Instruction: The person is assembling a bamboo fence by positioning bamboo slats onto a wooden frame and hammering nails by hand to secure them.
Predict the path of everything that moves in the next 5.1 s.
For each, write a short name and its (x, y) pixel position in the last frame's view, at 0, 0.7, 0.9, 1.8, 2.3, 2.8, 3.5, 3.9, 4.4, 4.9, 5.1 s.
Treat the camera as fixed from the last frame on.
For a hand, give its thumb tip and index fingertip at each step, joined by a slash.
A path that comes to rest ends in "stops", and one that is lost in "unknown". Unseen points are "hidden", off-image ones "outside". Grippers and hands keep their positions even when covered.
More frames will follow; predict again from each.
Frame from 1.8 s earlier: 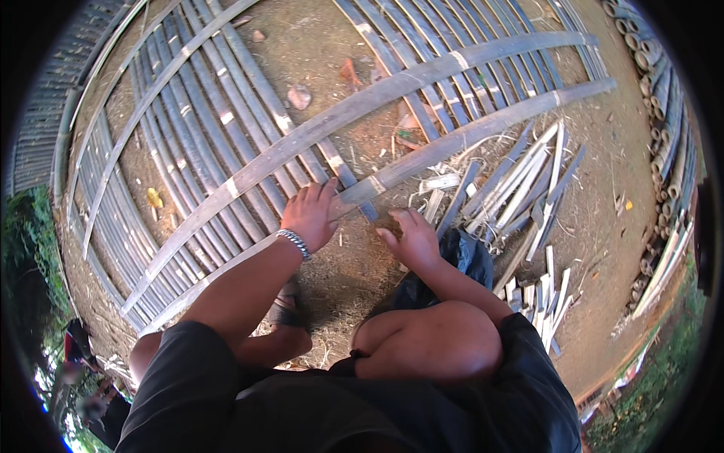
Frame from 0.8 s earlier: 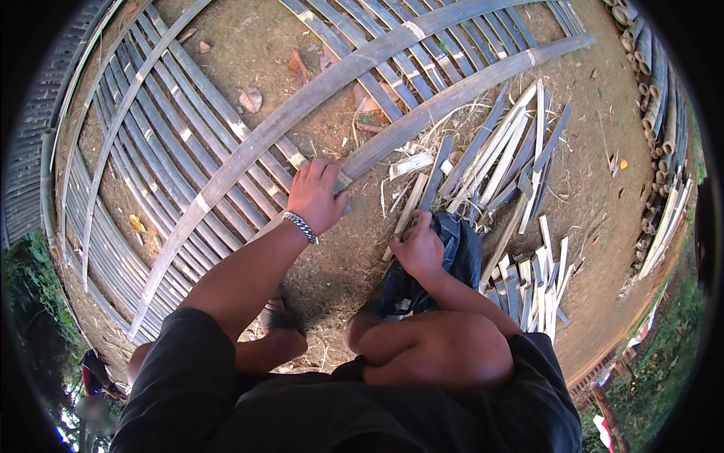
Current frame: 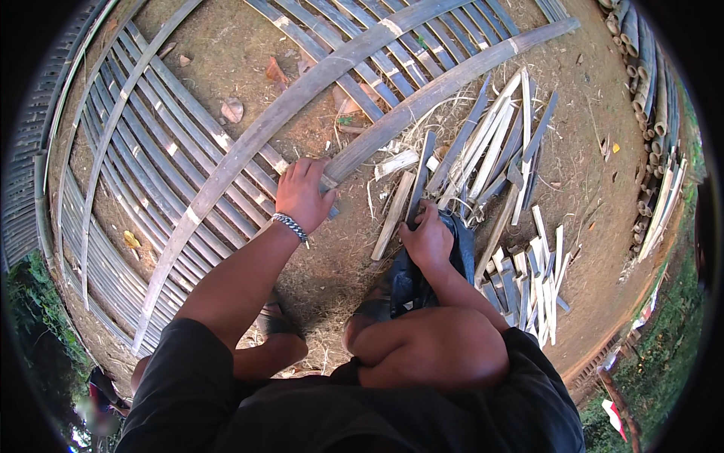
short grey bamboo slat: (421, 179) (380, 211) (373, 210) (318, 169) stops
left hand: (331, 192)/(325, 160) (332, 191)/(326, 164) (331, 191)/(324, 164) (333, 193)/(323, 158) (330, 195)/(320, 162) (331, 197)/(322, 163) (333, 199)/(324, 163) (352, 182)/(347, 148) (361, 195)/(360, 167) (348, 175)/(341, 148) (346, 177)/(341, 153)
right hand: (404, 226)/(424, 205) (411, 252)/(416, 238) (407, 250)/(410, 236) (359, 209)/(360, 188) (352, 209)/(351, 190) (351, 210)/(351, 191) (391, 210)/(398, 192) (484, 167)/(492, 156) (493, 166)/(502, 159) (480, 174)/(490, 166) (473, 181)/(486, 171)

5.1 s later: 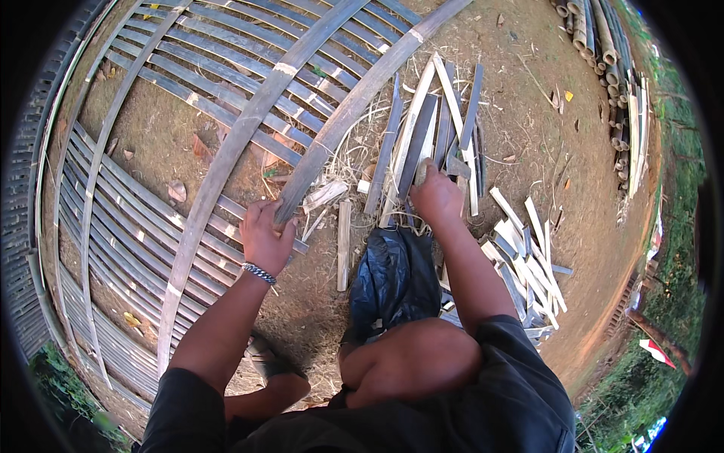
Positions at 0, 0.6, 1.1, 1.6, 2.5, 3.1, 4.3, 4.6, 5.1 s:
short grey bamboo slat: (417, 147) (415, 163) (341, 234) (302, 221) (273, 199) (273, 199) (273, 203) stops
left hand: (291, 222)/(280, 201) (288, 227)/(275, 201) (290, 228)/(273, 203) (293, 219)/(270, 194) (286, 222)/(261, 195) stops
right hand: (418, 186)/(430, 170) (422, 216)/(417, 209) (382, 255)/(373, 250) (339, 255)/(329, 222) (315, 228)/(306, 206) (314, 227)/(306, 206) (311, 234)/(303, 211) (383, 191)/(390, 178) (487, 132)/(491, 126)

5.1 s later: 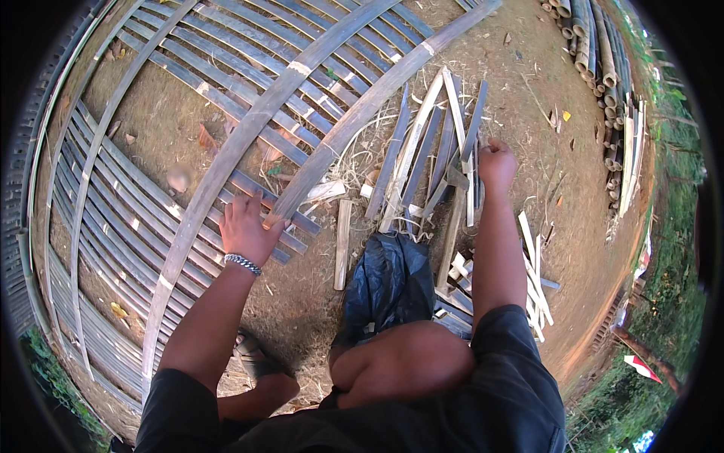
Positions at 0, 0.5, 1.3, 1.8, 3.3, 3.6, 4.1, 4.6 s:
short dark grey bamboo slat: (422, 155) (424, 155) (426, 170) (335, 219) (295, 185) (293, 185) stops
left hand: (282, 226)/(257, 193) (283, 226)/(257, 194) (283, 226)/(261, 194) (287, 224)/(273, 195) (289, 220)/(280, 184) (289, 221)/(277, 185) (290, 223)/(273, 196) (234, 161)/(219, 137)
right hand: (485, 146)/(490, 141) (413, 174)/(433, 154) (424, 203)/(424, 188) (372, 247)/(371, 225) (329, 217)/(332, 194) (322, 216)/(327, 192) (346, 231)/(346, 205) (331, 219)/(330, 191)

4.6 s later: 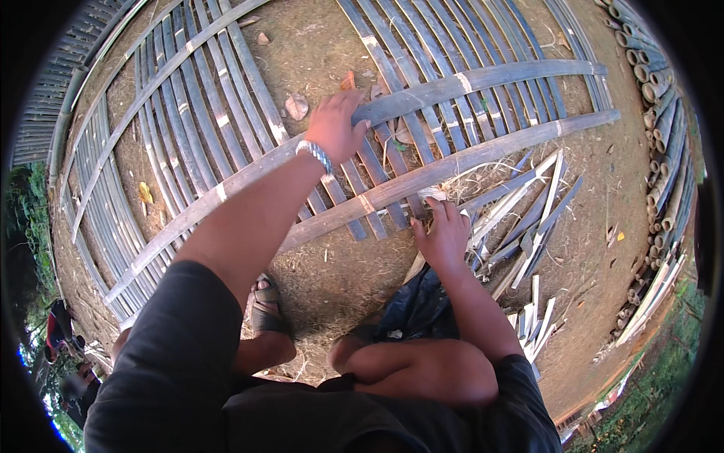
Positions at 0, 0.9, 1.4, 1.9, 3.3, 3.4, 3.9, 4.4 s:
left hand: (363, 122)/(361, 92) (363, 127)/(373, 100) (360, 129)/(369, 102) (346, 132)/(345, 99) (341, 142)/(349, 111) (340, 132)/(343, 106) (307, 104)/(293, 88) (312, 117)/(306, 100)
right hand: (416, 223)/(430, 198) (414, 215)/(421, 198) (413, 214)/(420, 197) (404, 229)/(412, 208) (396, 236)/(401, 214) (396, 235)/(402, 214) (397, 112)/(408, 85) (381, 88)/(388, 66)

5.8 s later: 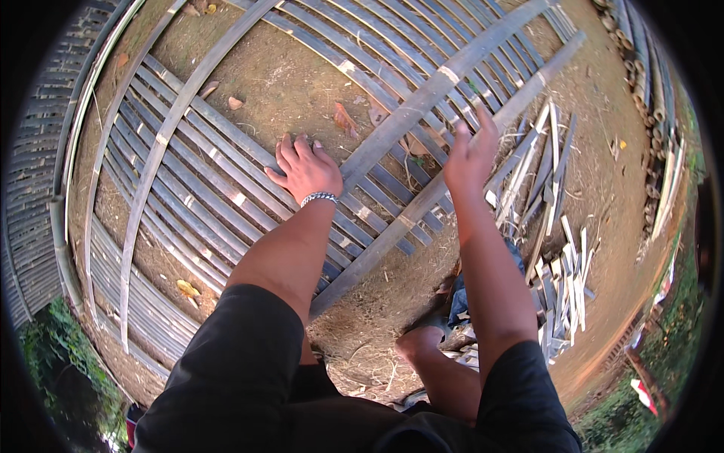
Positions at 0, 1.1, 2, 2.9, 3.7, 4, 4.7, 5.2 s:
left hand: (316, 147)/(302, 136) (310, 136)/(291, 123) (159, 310)/(195, 285) (211, 268)/(227, 263) (333, 298)/(328, 269) (336, 305)/(330, 272) (338, 307)/(328, 277) (337, 303)/(326, 279)
right hand: (460, 125)/(479, 108) (394, 300)/(411, 278) (388, 306)/(394, 282) (431, 360)/(434, 351) (415, 394)/(412, 387) (419, 378)/(420, 371) (531, 207)/(528, 197) (547, 208)/(545, 201)

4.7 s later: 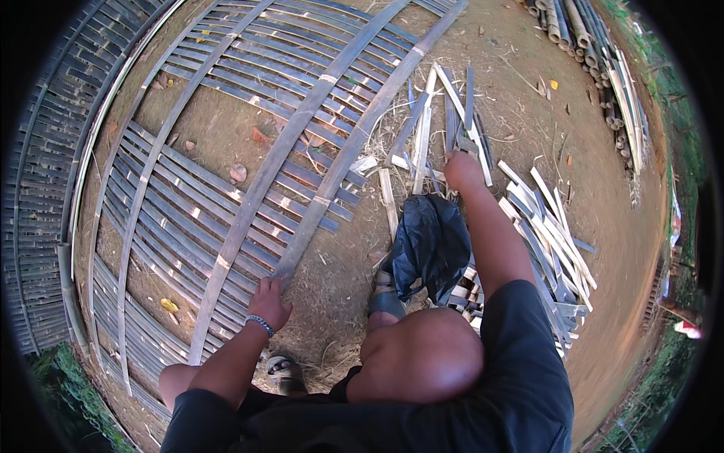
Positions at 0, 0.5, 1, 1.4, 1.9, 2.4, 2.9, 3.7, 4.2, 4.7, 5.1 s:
longer grey bamboo slat: (450, 122) (450, 122) (455, 123) (436, 144) (384, 227) (374, 230) (378, 221) (380, 228) (386, 228) (376, 234) (376, 234)
wooden-handled hammer: (466, 176) (470, 190) (471, 184) stops
left hand: (291, 306)/(277, 278) (291, 302)/(276, 279) (292, 300)/(275, 279) (293, 298)/(277, 278) (290, 293)/(273, 273) (287, 295)/(275, 273) (287, 295)/(275, 272) (286, 292)/(277, 272) (292, 292)/(280, 270) (287, 296)/(273, 273) (286, 295)/(272, 278)
right hand: (450, 162)/(447, 157) (470, 158)/(468, 155) (448, 155)/(452, 153) (432, 178)/(432, 181) (370, 280)/(372, 280) (362, 280)/(367, 284) (358, 270)/(370, 276) (383, 241)/(390, 240) (394, 227)/(405, 217) (358, 197)/(370, 164) (354, 201)/(361, 171)

